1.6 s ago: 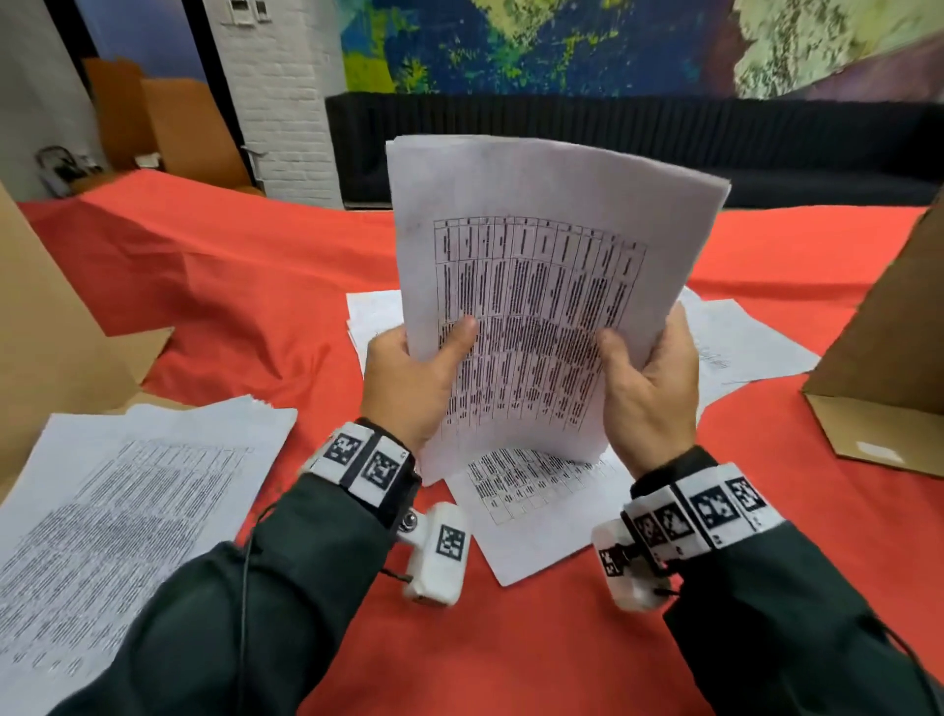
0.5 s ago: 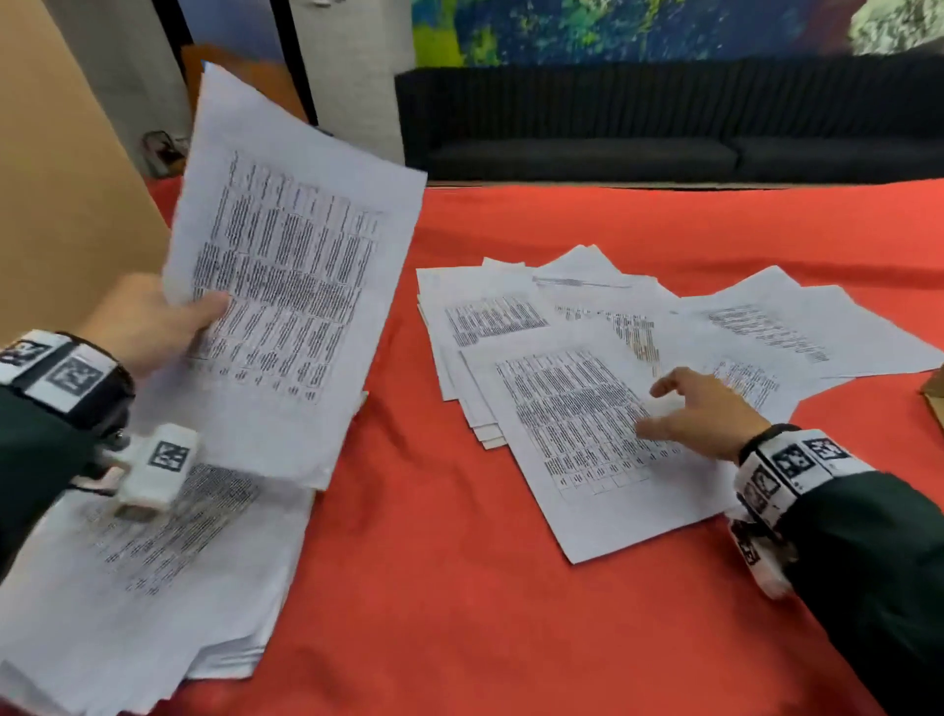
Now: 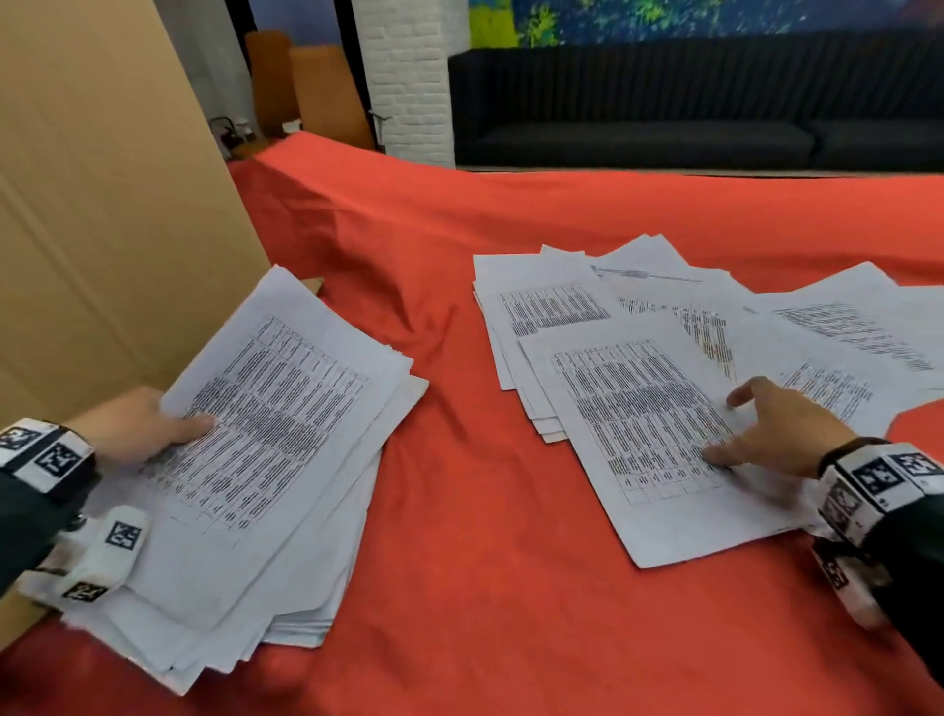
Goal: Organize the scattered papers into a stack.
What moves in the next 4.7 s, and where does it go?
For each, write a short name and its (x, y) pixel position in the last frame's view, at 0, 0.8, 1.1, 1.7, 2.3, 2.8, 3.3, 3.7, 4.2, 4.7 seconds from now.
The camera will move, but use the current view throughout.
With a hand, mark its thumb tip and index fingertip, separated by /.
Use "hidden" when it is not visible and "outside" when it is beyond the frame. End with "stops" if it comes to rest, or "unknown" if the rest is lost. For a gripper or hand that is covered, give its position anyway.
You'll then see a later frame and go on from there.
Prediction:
bunch of printed sheets: (258, 435) (270, 477) (255, 467) (260, 420) stops
bunch of printed table sheets: (649, 428) (649, 428) (649, 428) (649, 428) (605, 395) (566, 370) (548, 366) (560, 342) (661, 220) (652, 191)
left hand: (218, 424)/(188, 446) (201, 457)/(143, 484) (178, 461)/(148, 495) (445, 401)/(402, 361) (521, 361)/(510, 357) (516, 339)/(515, 347) (504, 366)/(489, 368) (520, 303)/(488, 326) (598, 228)/(579, 205) (582, 143)/(521, 148)

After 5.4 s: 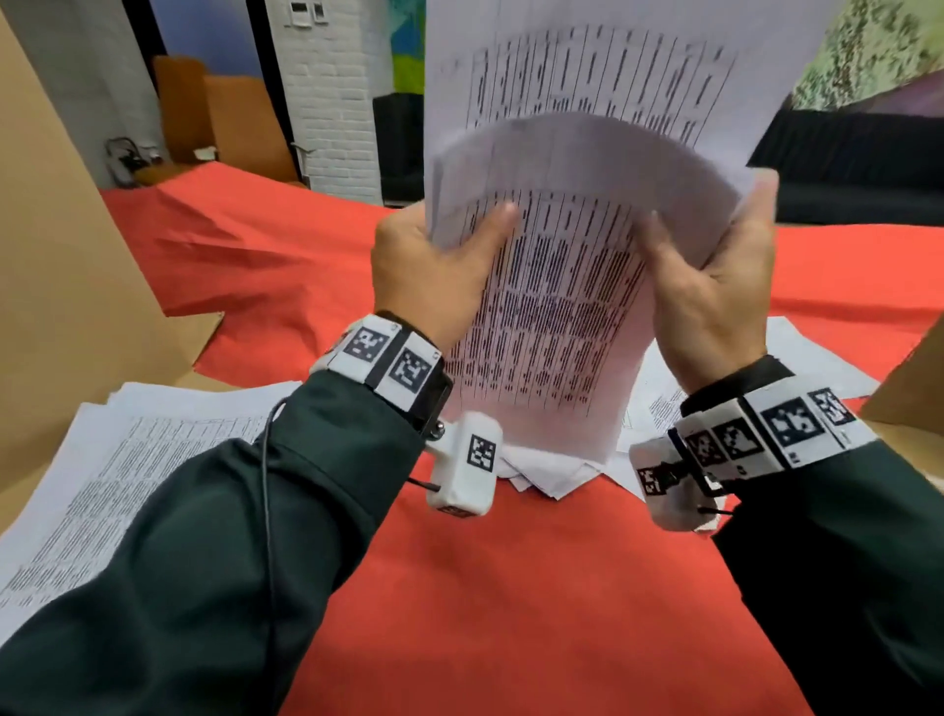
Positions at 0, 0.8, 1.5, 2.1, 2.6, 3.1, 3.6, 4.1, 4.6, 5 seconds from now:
bunch of printed table sheets: (561, 258) (537, 301) (539, 323) (189, 387) (132, 536) (179, 441) stops
bunch of printed sheets: (450, 327) (450, 327) (450, 327) (450, 327) (450, 327) (478, 348) (513, 355) (521, 383) (538, 377) (543, 367)
left hand: (515, 209)/(503, 206) (492, 299)/(469, 283) (485, 349)/(474, 366) (144, 418)/(114, 440) (58, 570)/(27, 532) (377, 396)/(360, 400) (448, 314)/(464, 366) (453, 349)/(418, 327) (465, 369)/(455, 364) (455, 306)/(454, 351)
right hand: (645, 215)/(686, 187) (603, 290)/(628, 275) (591, 373)/(588, 347) (603, 411)/(603, 408) (489, 460)/(474, 387) (543, 374)/(543, 381) (596, 401)/(594, 413) (585, 408)/(621, 383) (607, 407)/(671, 390) (613, 416)/(651, 410)

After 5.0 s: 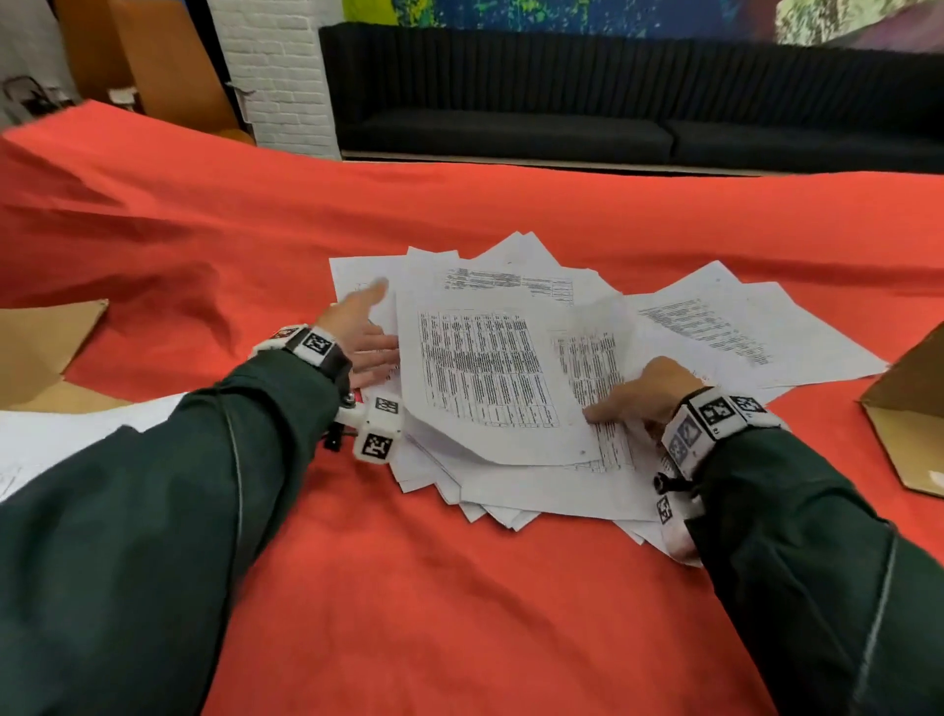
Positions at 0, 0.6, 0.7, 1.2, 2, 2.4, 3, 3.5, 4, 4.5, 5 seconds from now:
bunch of printed sheets: (494, 376) (543, 397) (546, 400) (550, 410) (541, 426) (553, 418) (599, 259) (578, 192) (505, 286) (353, 393) (364, 417)
printed sheet with torn corner: hidden hidden hidden hidden hidden hidden (736, 589) (736, 589) (736, 589) (736, 589) (683, 537)
left hand: (391, 288)/(395, 343) (493, 401)/(423, 353) (490, 401)/(434, 375) (515, 420)/(456, 392) (479, 458)/(452, 468) (531, 432)/(476, 423) (538, 336)/(539, 310) (504, 180)/(470, 117) (452, 295)/(432, 285) (295, 343)/(254, 280) (301, 362)/(325, 356)
right hand: (586, 418)/(630, 407) (591, 397)/(633, 396) (589, 397)/(634, 395) (590, 418)/(628, 405) (587, 430)/(620, 405) (594, 413)/(634, 393) (641, 338)/(633, 320) (652, 228)/(700, 153) (571, 414)/(602, 356) (582, 506)/(597, 441) (593, 531)/(588, 444)

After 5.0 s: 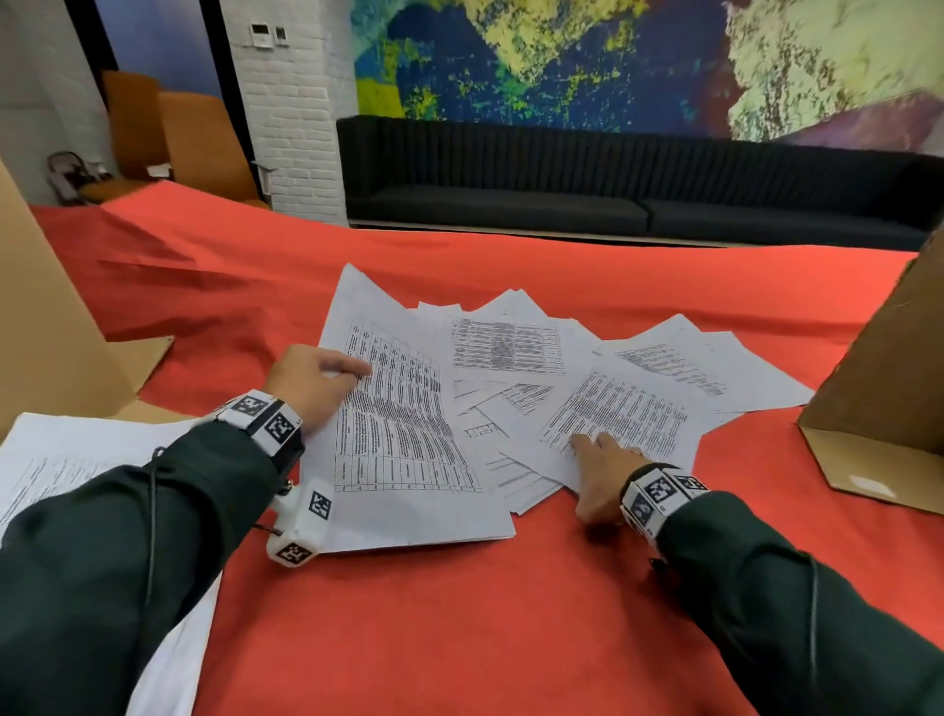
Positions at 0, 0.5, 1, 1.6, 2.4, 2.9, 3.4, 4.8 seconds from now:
bunch of printed sheets: (401, 421) (477, 479) (478, 438) (555, 266) (395, 299) (34, 564) (69, 444) (69, 444)
printed sheet with torn corner: (619, 421) (584, 341) hidden hidden hidden hidden hidden hidden
bunch of printed sheets: (506, 347) (506, 347) (506, 347) (506, 347) (506, 347) (506, 347) (506, 347) (447, 429)
left hand: (352, 379)/(372, 373) (409, 359)/(437, 411) (423, 398)/(419, 374) (504, 257)/(460, 215) (345, 308)/(340, 294) outside (331, 437)/(298, 378) (391, 349)/(411, 369)
right hand: (583, 518)/(578, 454) (598, 439)/(565, 416) (546, 522)/(527, 451) (615, 277)/(631, 239) (574, 377)/(570, 371) (516, 451)/(527, 418) (483, 443)/(483, 399) (526, 472)/(471, 454)

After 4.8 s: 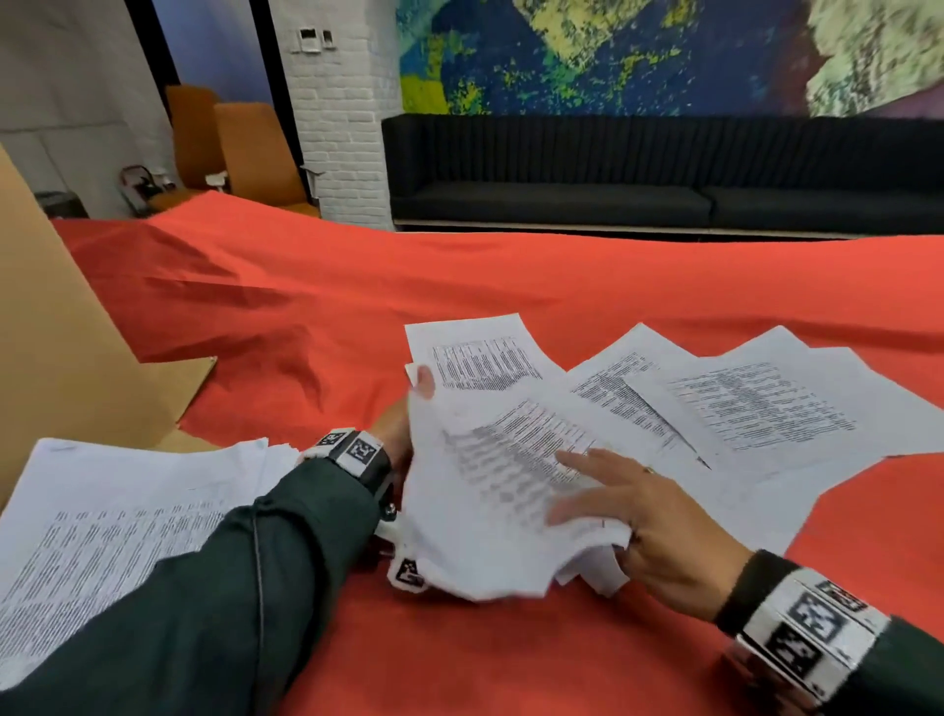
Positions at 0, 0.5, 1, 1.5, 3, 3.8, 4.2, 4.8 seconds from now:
bunch of printed sheets: (509, 480) (510, 465) (571, 231) (644, 372) (234, 412) (46, 585) stops
bunch of sheets marked I.T: (479, 359) (479, 359) (479, 359) (479, 359) (479, 359) (479, 359) (487, 440) (487, 396)
left hand: (441, 378)/(464, 400) (453, 433)/(433, 417) (450, 216)/(439, 218) (567, 288)/(562, 243) (209, 392)/(182, 387) (347, 535)/(314, 488) (447, 453)/(437, 478) (417, 419)/(427, 456)
right hand: (612, 546)/(541, 521) (652, 546)/(584, 468) (799, 362)/(715, 265) (736, 294)/(750, 234) (593, 484)/(584, 442) (580, 436)/(572, 444) (577, 525)/(505, 474) (544, 444)/(530, 440)

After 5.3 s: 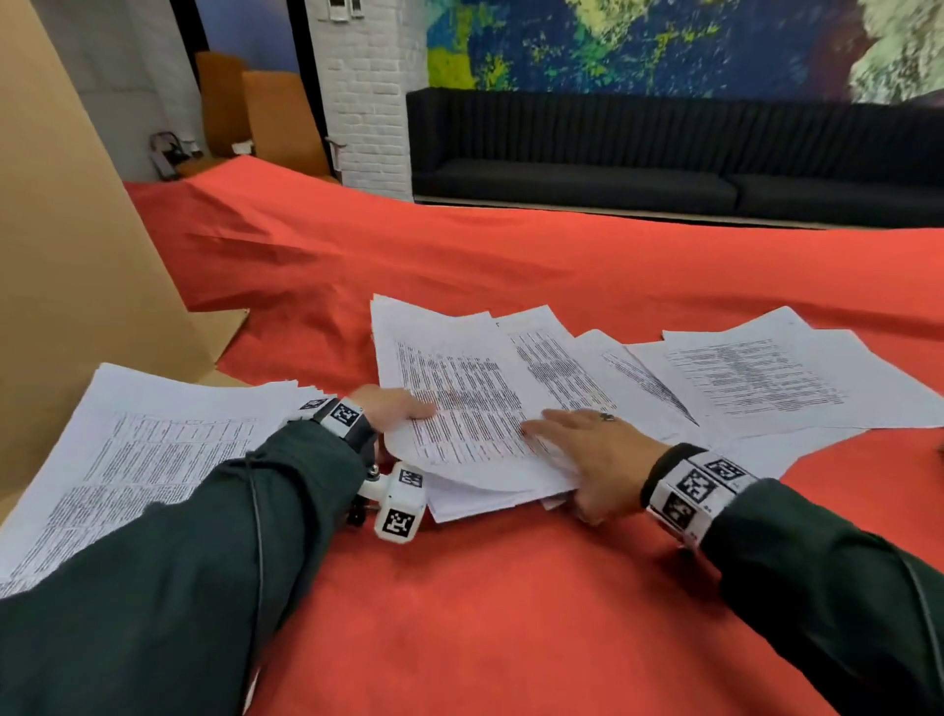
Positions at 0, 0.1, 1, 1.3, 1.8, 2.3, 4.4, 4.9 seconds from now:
bunch of sheets marked I.T: (460, 406) (449, 394) (450, 426) (449, 346) (607, 267) (597, 332) (122, 495) (155, 513)
few printed sheets: (558, 369) (558, 369) (558, 369) (558, 369) (558, 369) (558, 369) (558, 369) (522, 393)
left hand: (434, 410)/(424, 426) (410, 397)/(395, 406) (406, 342)/(417, 393) (413, 352)/(409, 338) (533, 290)/(506, 297) (544, 288)/(531, 258) (46, 515)/(27, 492) (124, 536)/(98, 511)
right hand: (578, 511)/(525, 432) (597, 494)/(555, 414) (514, 508)/(474, 486) (515, 472)/(520, 402) (681, 332)/(715, 283) (683, 317)/(703, 261) (632, 489)/(563, 434) (628, 484)/(562, 425)

